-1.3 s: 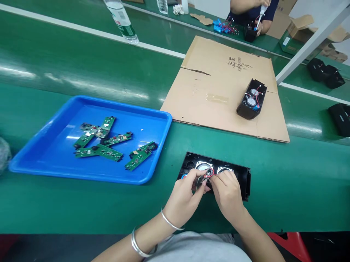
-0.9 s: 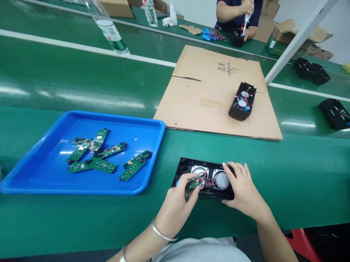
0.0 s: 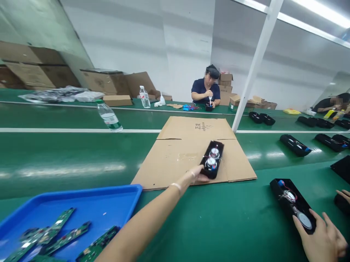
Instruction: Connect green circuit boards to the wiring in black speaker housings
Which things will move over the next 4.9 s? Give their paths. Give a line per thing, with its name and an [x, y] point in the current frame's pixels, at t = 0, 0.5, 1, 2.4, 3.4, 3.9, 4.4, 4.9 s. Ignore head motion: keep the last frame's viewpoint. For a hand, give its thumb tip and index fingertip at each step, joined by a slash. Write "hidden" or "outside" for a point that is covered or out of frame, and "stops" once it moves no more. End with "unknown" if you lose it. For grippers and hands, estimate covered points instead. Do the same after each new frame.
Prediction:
black speaker housing: [293, 205] [261, 210] stops
black speaker housing: [212, 159] [186, 248] [179, 249] [175, 240] stops
green circuit board: [287, 196] hidden hidden hidden [262, 197] stops
green circuit board: [25, 246] [25, 246] hidden outside outside outside [170, 255] [174, 249]
left hand: [208, 166]/[209, 168] [158, 228]/[161, 226] unknown
right hand: [293, 213]/[303, 208] outside/[161, 253] [152, 241]/[157, 227] [124, 255]/outside [188, 227]/[186, 226] [194, 229]/[194, 230] [182, 252]/[180, 261] [183, 251]/[181, 259]

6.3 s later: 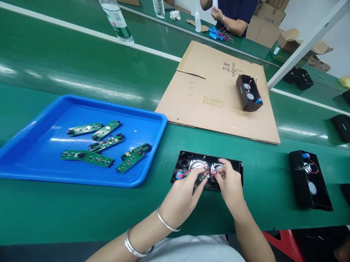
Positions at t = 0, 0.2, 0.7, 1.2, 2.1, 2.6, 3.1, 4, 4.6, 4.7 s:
black speaker housing: [208, 171] [208, 171] [208, 171] [208, 171] [208, 171] [208, 171] [208, 175] [280, 179] [315, 180] [315, 179]
black speaker housing: [249, 93] [249, 93] [249, 93] [249, 93] [249, 93] [249, 93] [249, 93] [249, 93] [246, 101] [245, 104]
green circuit board: [201, 177] [202, 178] [200, 178] [200, 176] [200, 178] [200, 179] [198, 177] [267, 173] [306, 174] [306, 173]
left hand: [203, 178]/[207, 172] [200, 183]/[207, 178] [200, 179]/[204, 173] [201, 178]/[205, 172] [201, 181]/[209, 175] [200, 181]/[209, 179] [199, 180]/[204, 174] [226, 124]/[221, 123] [244, 113]/[242, 111] [242, 115]/[239, 114]
right hand: [214, 173]/[213, 164] [214, 175]/[208, 174] [214, 170]/[214, 169] [210, 174]/[207, 177] [207, 176]/[204, 175] [204, 179]/[205, 180] [212, 186]/[215, 163] [267, 194]/[283, 187] [302, 186]/[317, 189] [304, 185]/[318, 189]

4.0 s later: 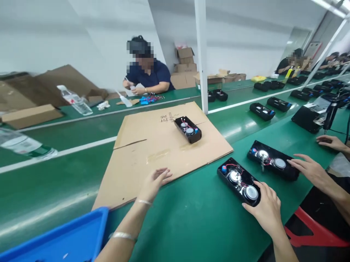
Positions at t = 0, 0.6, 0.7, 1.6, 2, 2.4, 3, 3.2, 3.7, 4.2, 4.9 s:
black speaker housing: [239, 182] [269, 158] [268, 157] [223, 185] stops
black speaker housing: [188, 130] [187, 133] [187, 135] [162, 228] [162, 225] stops
green circuit board: [236, 180] [266, 155] [266, 154] hidden hidden hidden hidden hidden hidden hidden hidden
left hand: [170, 168]/[169, 168] [192, 142]/[190, 141] [190, 145]/[189, 145] unknown
right hand: [246, 201]/[254, 183] [270, 168]/[281, 161] [270, 166]/[281, 160] [144, 249]/[144, 250] [115, 230]/[124, 219] outside outside outside [103, 260]/[117, 258] outside outside

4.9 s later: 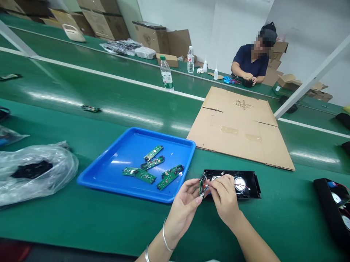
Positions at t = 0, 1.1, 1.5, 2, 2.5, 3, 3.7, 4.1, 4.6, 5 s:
black speaker housing: [232, 185] [232, 185] [232, 185] [227, 187] [225, 192] [229, 190] stops
green circuit board: [202, 186] [210, 196] [209, 199] [200, 188] [211, 206] [220, 192] [216, 185] stops
left hand: [203, 195]/[197, 181] [206, 204]/[206, 192] [205, 208]/[207, 196] [201, 197]/[194, 186] [209, 214]/[207, 202] [219, 197]/[214, 187] [217, 190]/[215, 182] [215, 192]/[218, 181] [216, 193]/[224, 184] [216, 193]/[225, 187]
right hand: [213, 185]/[206, 186] [208, 194]/[214, 203] [209, 197]/[215, 204] [227, 203]/[229, 171] [237, 211]/[243, 203] [240, 187]/[236, 191] [227, 189]/[225, 191] [225, 190]/[221, 192] [222, 191]/[219, 196] [221, 191]/[220, 194]

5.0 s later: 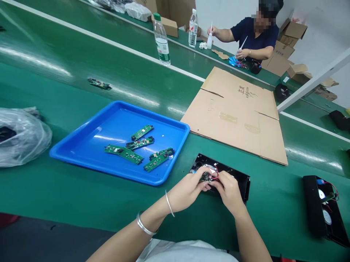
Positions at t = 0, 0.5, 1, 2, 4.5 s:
green circuit board: [206, 177] [202, 178] [205, 175] [212, 176] [214, 194]
left hand: [207, 181]/[216, 176] [206, 184]/[204, 175] [207, 179]/[205, 172] [209, 180]/[214, 172] [196, 149]/[198, 138]
right hand: [212, 179]/[211, 183] [215, 167]/[213, 170] [226, 175]/[220, 178] [216, 181]/[211, 186] [240, 233]/[245, 207]

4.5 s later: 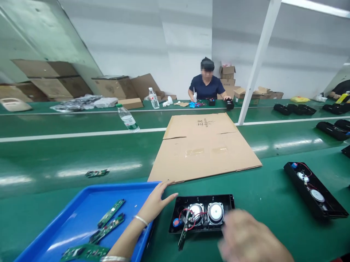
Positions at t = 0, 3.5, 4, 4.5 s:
green circuit board: hidden [50, 259] outside [185, 236]
left hand: [174, 192]/[175, 181] [56, 259]/[57, 244] [157, 254]/[162, 235] [187, 241]/[185, 219]

